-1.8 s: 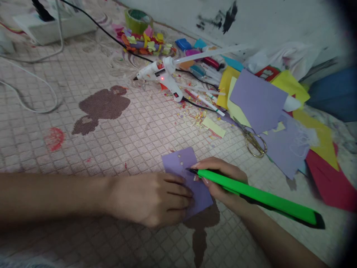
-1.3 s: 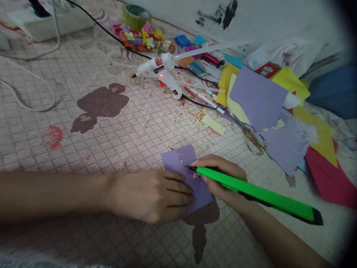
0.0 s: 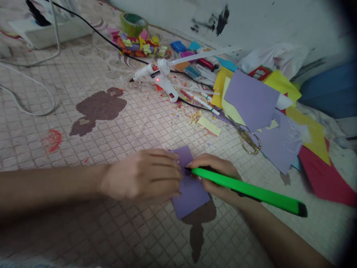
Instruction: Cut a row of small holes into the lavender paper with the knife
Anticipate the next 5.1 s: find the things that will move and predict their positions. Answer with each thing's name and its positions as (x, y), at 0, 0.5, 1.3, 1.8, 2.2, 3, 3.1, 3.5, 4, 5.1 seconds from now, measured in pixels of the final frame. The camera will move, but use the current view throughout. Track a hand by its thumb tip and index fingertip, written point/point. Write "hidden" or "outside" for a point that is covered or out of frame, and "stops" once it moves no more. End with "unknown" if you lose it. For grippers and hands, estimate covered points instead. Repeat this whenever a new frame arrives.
green utility knife: (245, 190) (248, 190) (249, 188) (249, 191) (248, 189) (247, 190) (248, 190) (248, 189) (248, 188) (248, 180)
left hand: (180, 195)/(181, 191) (168, 187)/(181, 167) (170, 183)/(177, 168) (171, 183)/(178, 168) (173, 176)/(191, 156) (178, 161)/(195, 157) (177, 163)/(195, 156) (171, 177)/(194, 156) (176, 174)/(198, 152) (166, 205)/(190, 188)

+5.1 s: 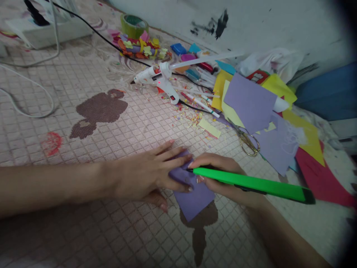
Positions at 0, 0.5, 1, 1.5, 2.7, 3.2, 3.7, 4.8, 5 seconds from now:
green utility knife: (250, 183) (245, 178) (244, 179) (245, 181) (244, 178) (245, 179) (249, 181) (243, 173) (243, 174)
left hand: (168, 208)/(192, 190) (174, 212)/(194, 187) (174, 213)/(195, 187) (170, 214)/(191, 189) (163, 202)/(188, 189) (168, 206)/(191, 187) (162, 205)/(188, 187) stops
right hand: (200, 176)/(191, 170) (202, 178)/(193, 170) (204, 179)/(193, 171) (202, 177)/(193, 171) (203, 178)/(195, 171) (205, 181)/(195, 172) (205, 181)/(194, 173) (212, 183)/(197, 171) (209, 182)/(197, 171)

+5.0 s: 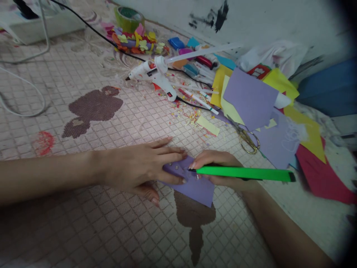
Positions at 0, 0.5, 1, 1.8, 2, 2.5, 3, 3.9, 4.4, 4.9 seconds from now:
green utility knife: (242, 173) (242, 173) (240, 171) (236, 170) (238, 170) (236, 169) (237, 171) (240, 175) stops
left hand: (161, 204)/(184, 184) (168, 208)/(185, 185) (169, 204)/(187, 181) (168, 214)/(189, 188) (167, 213)/(188, 186) (160, 217)/(184, 190) (168, 220)/(186, 191) (166, 229)/(185, 191) (168, 216)/(184, 188) (168, 223)/(185, 189)

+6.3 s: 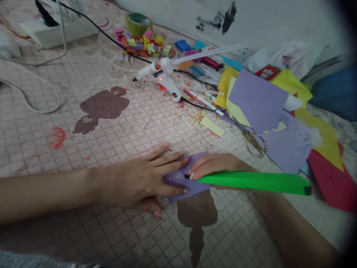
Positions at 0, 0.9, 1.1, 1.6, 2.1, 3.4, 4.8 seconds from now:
green utility knife: (249, 181) (249, 181) (249, 185) (242, 174) stops
left hand: (163, 216)/(187, 193) (171, 214)/(195, 191) (168, 212)/(193, 194) (167, 214)/(192, 196) (168, 216)/(192, 195) (166, 216)/(191, 196) (170, 214)/(192, 196)

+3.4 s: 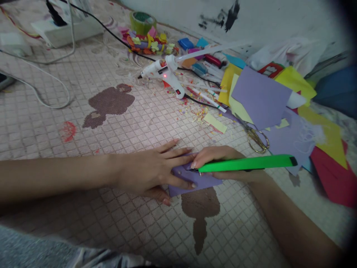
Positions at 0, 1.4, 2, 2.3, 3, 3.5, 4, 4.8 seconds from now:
green utility knife: (244, 165) (245, 167) (246, 167) (249, 171) (247, 171) (251, 177) (250, 175) (256, 184)

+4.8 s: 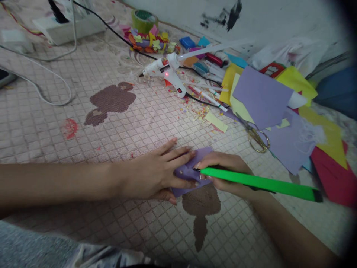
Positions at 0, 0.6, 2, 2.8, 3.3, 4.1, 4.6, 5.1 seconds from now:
green utility knife: (257, 182) (256, 180) (257, 181) (259, 188) stops
left hand: (178, 202)/(197, 183) (179, 202)/(198, 183) (175, 206)/(195, 186) (174, 207)/(192, 184) (177, 207)/(195, 184) (172, 205)/(193, 183) (171, 204)/(190, 186) (171, 207)/(191, 186)

